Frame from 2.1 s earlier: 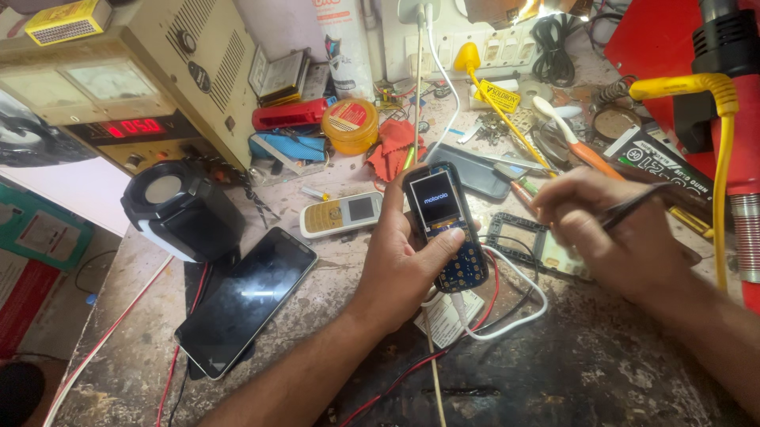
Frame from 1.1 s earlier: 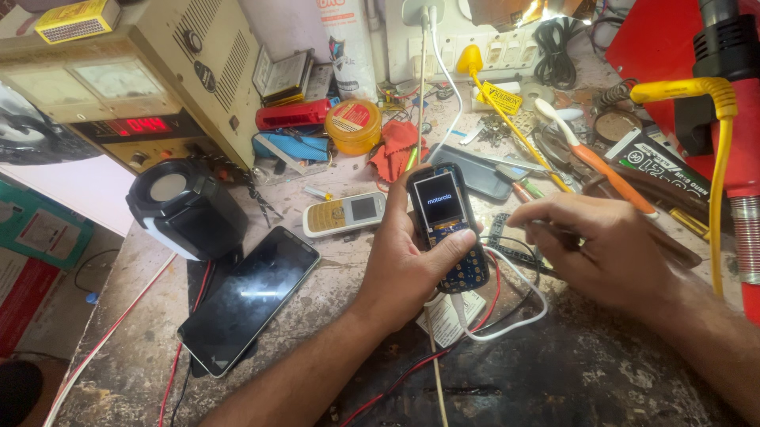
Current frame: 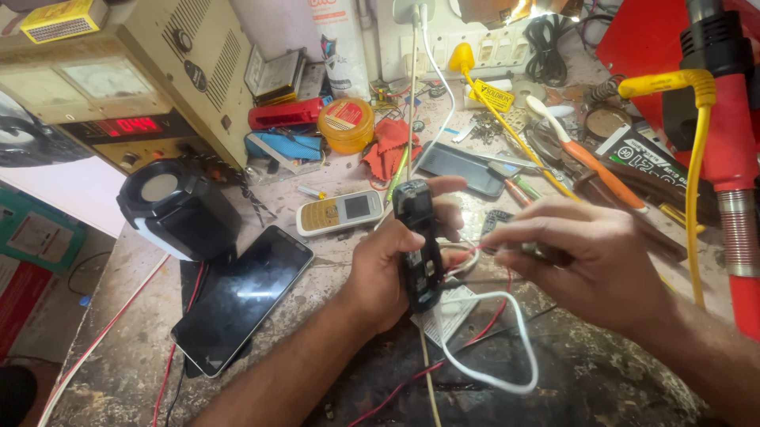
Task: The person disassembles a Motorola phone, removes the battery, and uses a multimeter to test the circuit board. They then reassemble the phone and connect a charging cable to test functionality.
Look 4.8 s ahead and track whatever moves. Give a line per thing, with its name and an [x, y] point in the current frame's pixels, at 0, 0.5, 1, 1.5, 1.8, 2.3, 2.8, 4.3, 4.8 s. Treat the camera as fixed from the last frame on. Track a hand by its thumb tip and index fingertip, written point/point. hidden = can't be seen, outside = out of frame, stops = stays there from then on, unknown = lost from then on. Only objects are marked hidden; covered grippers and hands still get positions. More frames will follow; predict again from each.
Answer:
Motorola keypad phone with exposed blue board: [418, 246] [439, 252] [430, 246] [436, 250] [410, 254] [412, 251] [374, 221] [404, 270] [423, 282]
flat phone battery: [446, 313] [446, 313] [446, 313] [446, 313] [446, 313] [446, 313] [446, 313] [500, 242] [500, 255]
white charging cable: [505, 384] [499, 392] [495, 388] [496, 381] [519, 374] [517, 395] [492, 379] [359, 399] [368, 404]
black tweezers: [522, 248] [522, 296] [487, 302] [491, 300] [528, 245] [489, 263] [498, 317] [520, 198] [527, 194]
red test lead: [499, 311] [486, 326] [473, 333] [478, 324] [483, 308] [481, 326] [539, 398] [521, 362] [521, 362]
black test lead with clip: [517, 323] [474, 328] [468, 345] [493, 326] [506, 317] [489, 333] hidden [556, 398] [556, 398]
left hand: [413, 241]/[451, 189] [480, 265]/[466, 217] [471, 252]/[464, 207] [486, 268]/[467, 216] [411, 213]/[434, 180] [397, 206]/[450, 172] [336, 164]/[390, 136] [435, 220]/[470, 253] [458, 224]/[498, 264]
right hand: [496, 258]/[493, 238] [496, 339]/[505, 322] [469, 307]/[461, 285] [483, 305]/[469, 285] [493, 251]/[488, 227] [460, 285]/[459, 249] [494, 344]/[487, 337] [509, 221]/[492, 208] [508, 209]/[499, 212]

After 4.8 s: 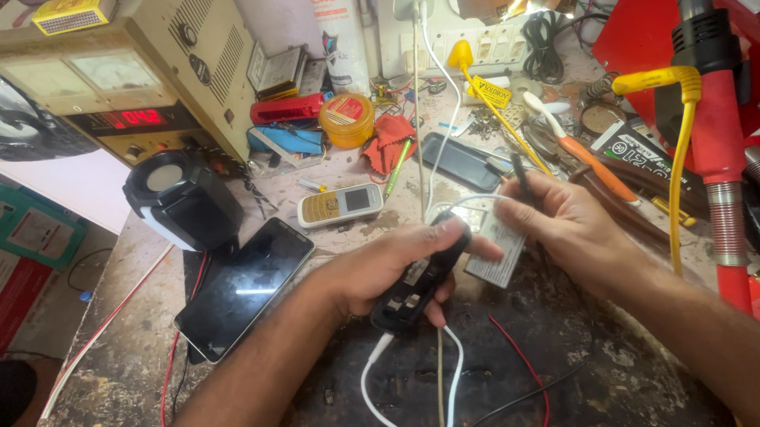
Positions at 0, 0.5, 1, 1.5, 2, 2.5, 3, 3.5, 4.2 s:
Motorola keypad phone with exposed blue board: [420, 273] [383, 233] [415, 253] [418, 249] [430, 263] [448, 277] [441, 267] [414, 240] [453, 217]
flat phone battery: [496, 247] [455, 186] [484, 208] [533, 194] [505, 221] [461, 277] [450, 280] hidden hidden
white charging cable: [366, 391] [387, 386] [411, 397] [437, 392] [440, 401] [448, 404] [446, 403] [490, 394] [522, 329]
black tweezers: [522, 186] [512, 240] [512, 240] [512, 240] [512, 240] [512, 240] [512, 240] [512, 240] hidden
left hand: [455, 216]/[494, 256] [366, 156]/[450, 178] [407, 182]/[480, 204] [398, 174]/[470, 193] [420, 189]/[486, 213] [446, 210]/[502, 232] [433, 192]/[489, 236] [426, 188]/[438, 202] [448, 229]/[433, 160]
right hand: [504, 203]/[496, 206] [510, 194]/[504, 178] [515, 214]/[493, 167] [574, 180]/[547, 170] [528, 226]/[514, 180] [491, 278]/[486, 240] [475, 281]/[475, 239] [430, 325]/[435, 243] [490, 243]/[469, 219]

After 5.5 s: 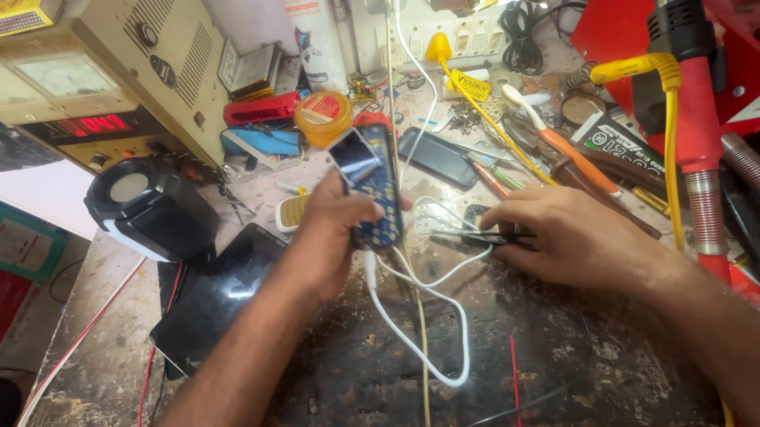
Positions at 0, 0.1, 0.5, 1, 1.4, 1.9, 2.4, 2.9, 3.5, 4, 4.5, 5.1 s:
Motorola keypad phone with exposed blue board: [369, 187] [381, 195] [384, 198] [384, 201] [386, 203] [389, 225] [395, 222] [392, 239] [404, 222] [422, 235] [421, 236] [440, 241]
white charging cable: [422, 356] [422, 362] [424, 363] [421, 366] [413, 364] [352, 391] [354, 386] [300, 395] [356, 376] [387, 375] stops
black tweezers: [487, 235] [511, 232] [501, 174] [473, 168] [473, 168] [473, 168] [473, 168] [473, 168] hidden hidden hidden hidden
black test lead with clip: [546, 397] [570, 390] [549, 348] [535, 319] [528, 305] stops
black phone front housing: [484, 225] [484, 225] [484, 225] [473, 225] [483, 232] [486, 230] [472, 223] [494, 236] [522, 253] stops
left hand: [375, 211]/[384, 170] [384, 219]/[397, 178] [387, 219]/[390, 162] [385, 220]/[391, 162] [393, 224]/[393, 170] [391, 235]/[403, 192] [394, 230]/[405, 186] [392, 249]/[400, 217] [409, 225]/[419, 186] [418, 237]/[430, 198] [415, 227]/[432, 195] [445, 235]/[454, 210]
right hand: [501, 256]/[479, 221] [504, 239]/[488, 215] [497, 196]/[505, 170] [455, 227]/[463, 216] [473, 215]/[470, 203] [462, 219]/[459, 207] [458, 228]/[463, 218] [465, 235]/[468, 207] [496, 207]/[493, 175] [488, 210]/[485, 197] [488, 197]/[482, 184] [494, 200]/[480, 177]

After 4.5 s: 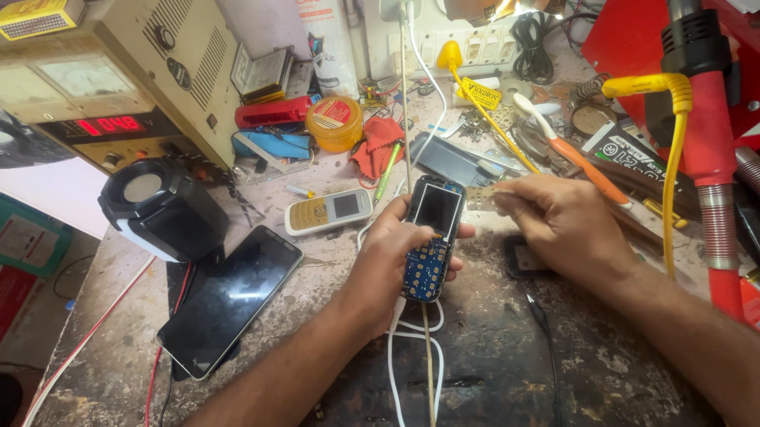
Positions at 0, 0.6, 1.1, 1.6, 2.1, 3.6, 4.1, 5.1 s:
Motorola keypad phone with exposed blue board: [430, 240] [449, 245] [455, 250] stops
left hand: [424, 231]/[442, 199] [455, 240]/[463, 214] [446, 240]/[467, 214] stops
right hand: [498, 203]/[491, 189] [504, 206]/[489, 182] [498, 217]/[483, 198] [497, 217]/[484, 199] [498, 218]/[483, 201] [496, 227]/[482, 205] stops

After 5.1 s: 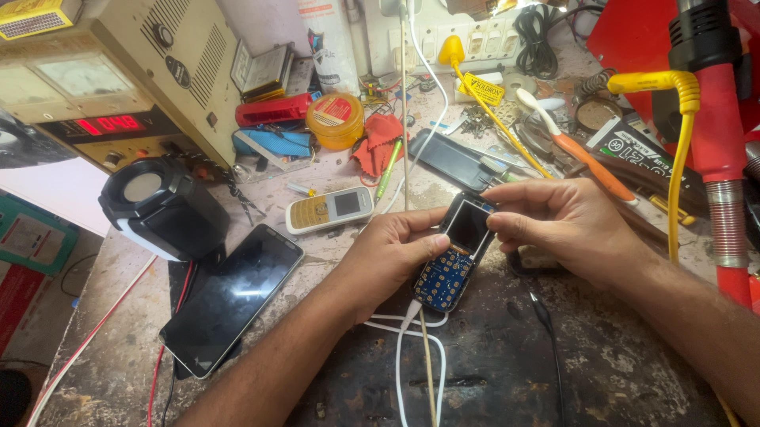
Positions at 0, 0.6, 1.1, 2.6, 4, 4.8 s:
Motorola keypad phone with exposed blue board: [455, 251] [454, 251] [455, 252] [459, 242] [442, 245] [426, 261]
flat phone battery: hidden hidden hidden hidden [458, 263] [515, 183]
white charging cable: [398, 380] [397, 379] [398, 380] [392, 385] [411, 385] [362, 416]
left hand: [448, 242]/[466, 215] [448, 240]/[469, 213] [449, 240]/[468, 213] [493, 284]/[441, 254] [440, 214]/[447, 239] [444, 244]/[406, 234]
right hand: [498, 225]/[487, 203] [497, 224]/[484, 202] [498, 224]/[486, 203] [499, 226]/[478, 204] [452, 291]/[461, 217] [519, 192]/[519, 169]

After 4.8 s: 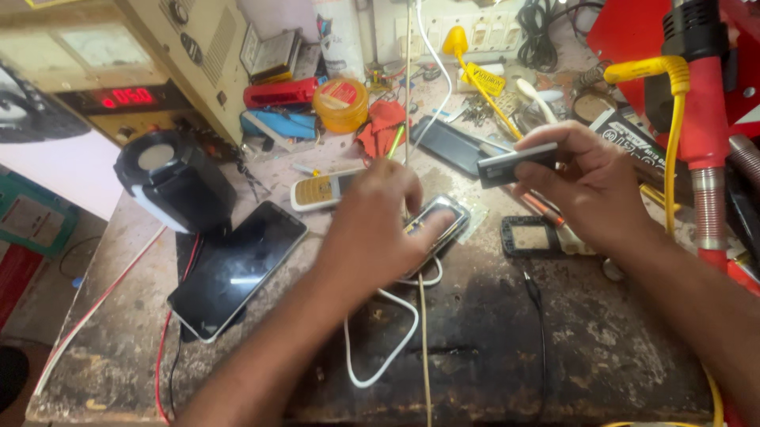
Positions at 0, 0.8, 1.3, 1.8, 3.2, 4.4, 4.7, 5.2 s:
flat phone battery: [518, 165] [487, 199] [492, 192] [479, 206] [480, 200] [504, 191] [513, 196] [508, 198]
pair of red and black probe wires: [160, 356] [160, 356] [146, 386] outside [335, 315] [406, 179] [457, 203] [471, 210]
left hand: [447, 220]/[411, 210] [290, 422]/[277, 426] unknown
right hand: [521, 174]/[522, 151] [495, 207]/[488, 180] [501, 197]/[500, 178] [493, 212]/[471, 190] [498, 194]/[499, 220] [498, 202]/[504, 183] [485, 222]/[496, 197] [502, 206]/[486, 188]

